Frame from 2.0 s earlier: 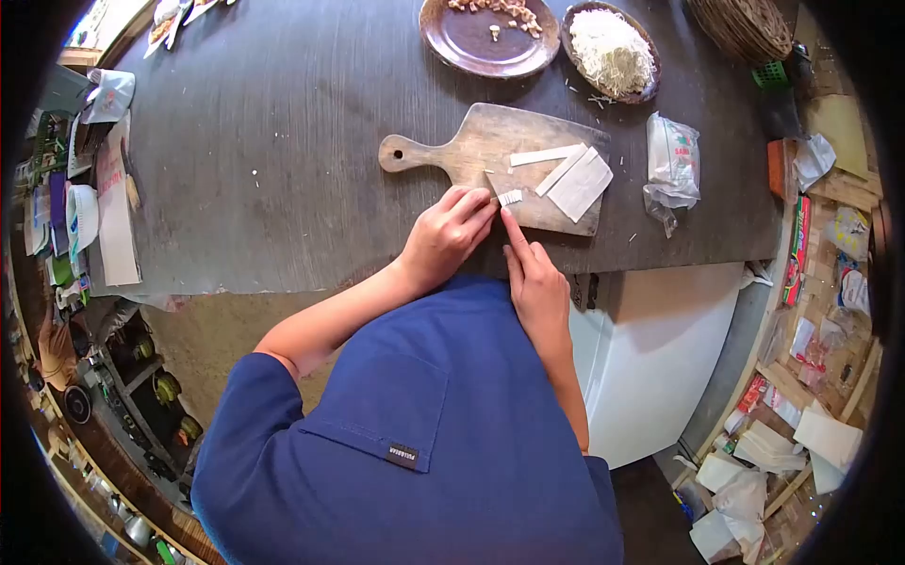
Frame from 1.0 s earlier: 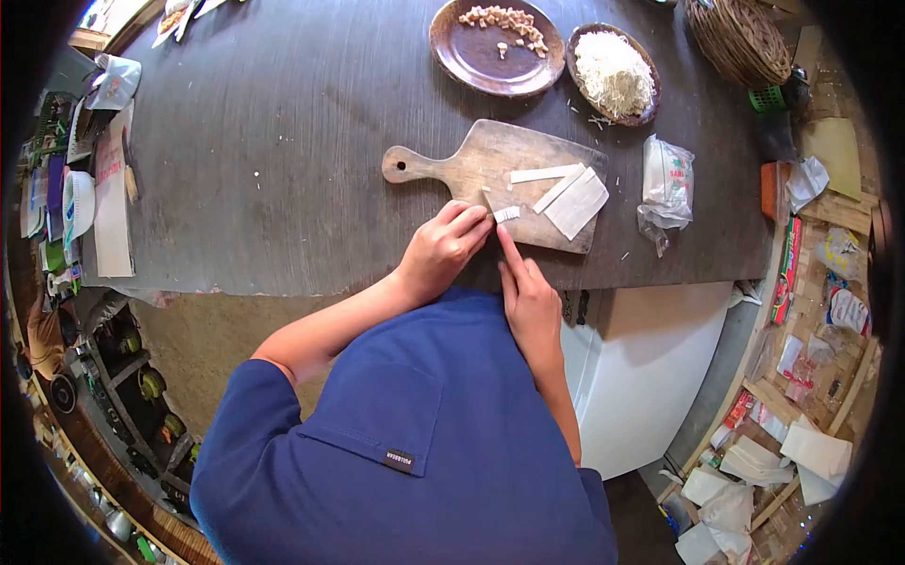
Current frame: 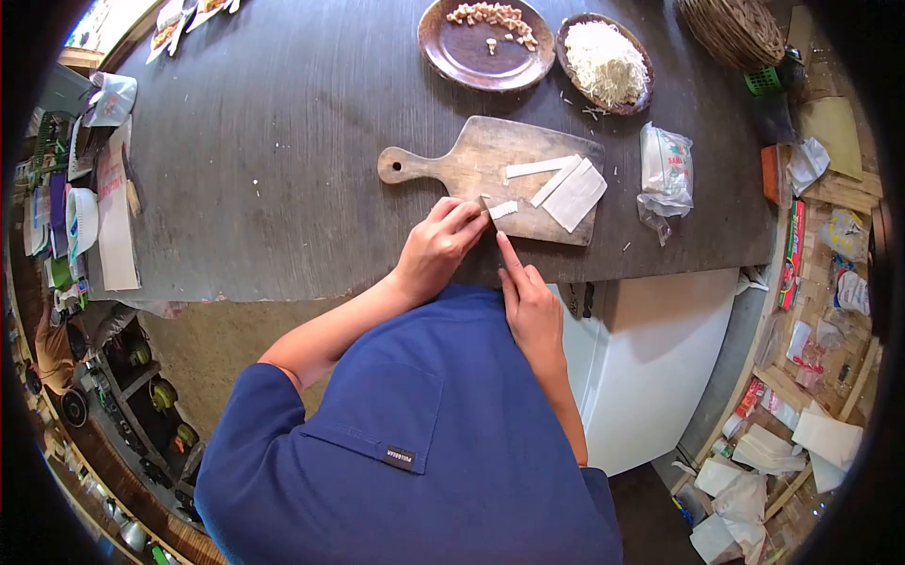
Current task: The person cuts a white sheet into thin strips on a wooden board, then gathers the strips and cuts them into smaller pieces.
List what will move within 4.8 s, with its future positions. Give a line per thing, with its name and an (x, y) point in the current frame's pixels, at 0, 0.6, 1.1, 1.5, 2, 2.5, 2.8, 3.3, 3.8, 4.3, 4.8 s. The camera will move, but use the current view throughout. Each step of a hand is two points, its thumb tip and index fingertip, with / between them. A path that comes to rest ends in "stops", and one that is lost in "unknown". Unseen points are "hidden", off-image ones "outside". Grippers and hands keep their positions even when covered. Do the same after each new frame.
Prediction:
small kitchen knife: (496, 226) (493, 224) (487, 213) (485, 211) (487, 218) (525, 231) (521, 237) (516, 233) (512, 216) (510, 214) (510, 223)
narrow white strip: (486, 213) (485, 214) (483, 214) (483, 214) (481, 214) (503, 204) stops
bunch of small white cut pieces: (503, 209) (503, 209) (503, 209) (503, 209) (503, 209) (533, 201) stops
left hand: (476, 235)/(484, 218) (474, 235)/(482, 219) (473, 238)/(482, 220) (474, 236)/(480, 221) (470, 234)/(478, 216) (493, 224)/(508, 209) (493, 226)/(504, 209) (490, 228)/(500, 210) stops
right hand: (500, 274)/(501, 234) (500, 272)/(498, 233) (493, 261)/(493, 220) (494, 260)/(490, 220) (495, 266)/(493, 225) (526, 273)/(528, 237) (525, 280)/(527, 245) (514, 279)/(518, 242) (512, 261)/(515, 223) (513, 259)/(516, 220) (512, 267)/(513, 229)

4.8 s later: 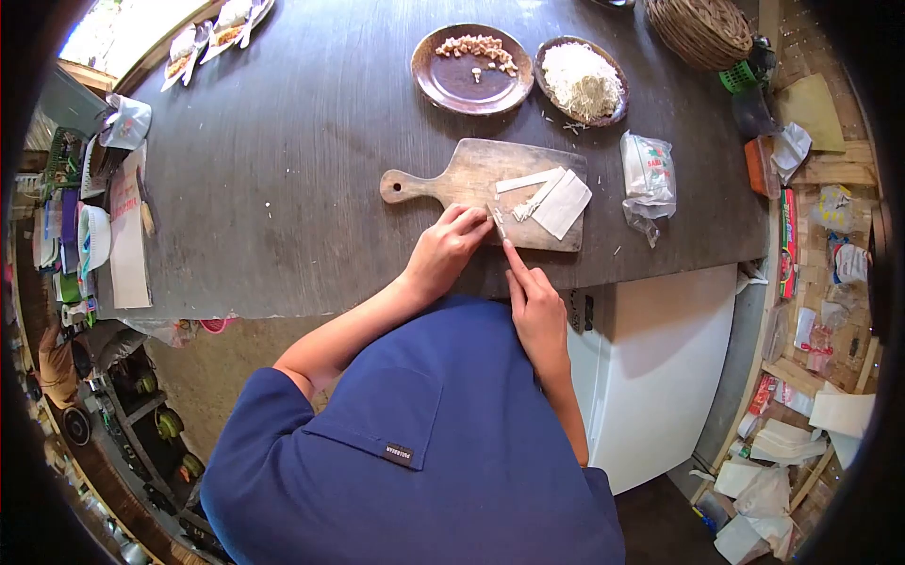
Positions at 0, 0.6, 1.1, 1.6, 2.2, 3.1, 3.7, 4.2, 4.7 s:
small kitchen knife: (502, 233) (496, 220) (495, 225) (495, 228) (494, 221) (495, 225) (494, 234) (493, 228) (488, 221)
right hand: (507, 274)/(505, 239) (500, 265)/(501, 230) (499, 270)/(499, 233) (498, 271)/(497, 237) (499, 265)/(498, 228) (498, 270)/(498, 233) (499, 279)/(496, 243) (499, 267)/(496, 233) (495, 259)/(493, 222)

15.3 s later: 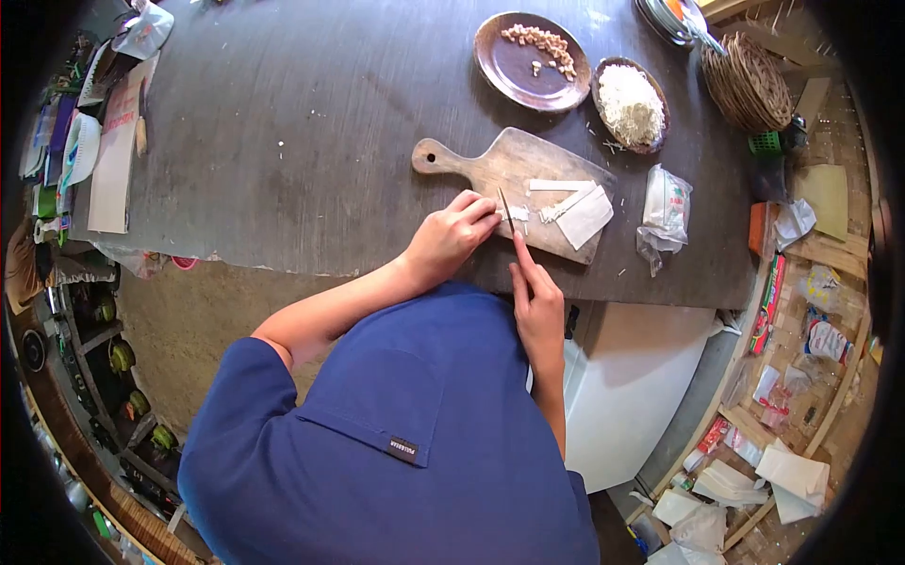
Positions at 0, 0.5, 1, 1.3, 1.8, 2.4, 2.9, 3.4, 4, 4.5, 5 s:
small kitchen knife: (512, 225) (510, 232) (508, 235) (509, 230) (505, 233) (504, 220) (503, 222) (500, 224) (499, 221) stops

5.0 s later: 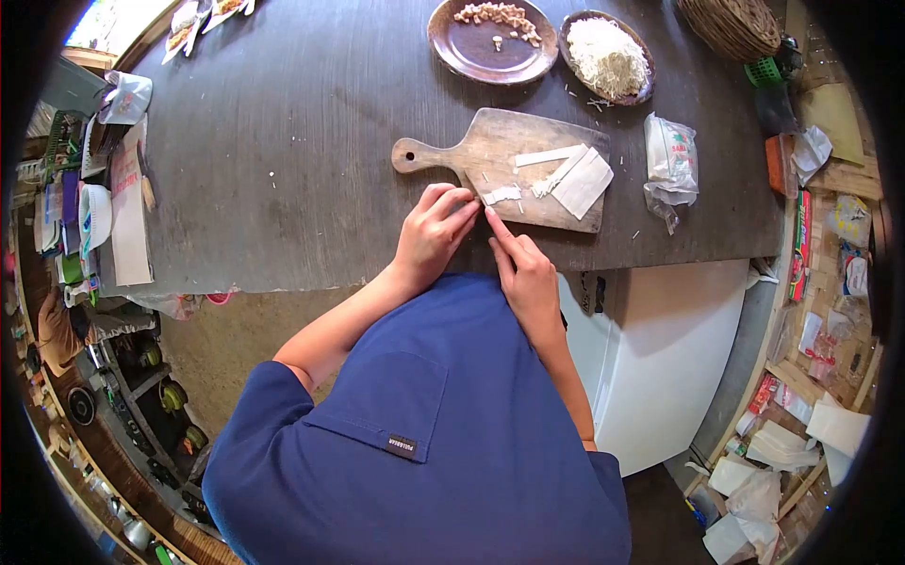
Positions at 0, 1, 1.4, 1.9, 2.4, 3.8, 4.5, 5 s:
small kitchen knife: (484, 203) (488, 205) (522, 201) (517, 214) (512, 213) (515, 218) (512, 205) (509, 210)
narrow white strip: (478, 201) (479, 202) (486, 195) (493, 196) stops
left hand: (471, 219)/(476, 204) (470, 218)/(477, 201) (479, 208)/(485, 196) (490, 212)/(495, 201) (492, 207)/(497, 198) stops
right hand: (492, 246)/(489, 211) (495, 243)/(494, 207) (521, 238)/(525, 203) (526, 257)/(523, 220) (516, 259)/(515, 220) (520, 261)/(521, 225) (516, 246)/(518, 211) (515, 250)/(514, 215)

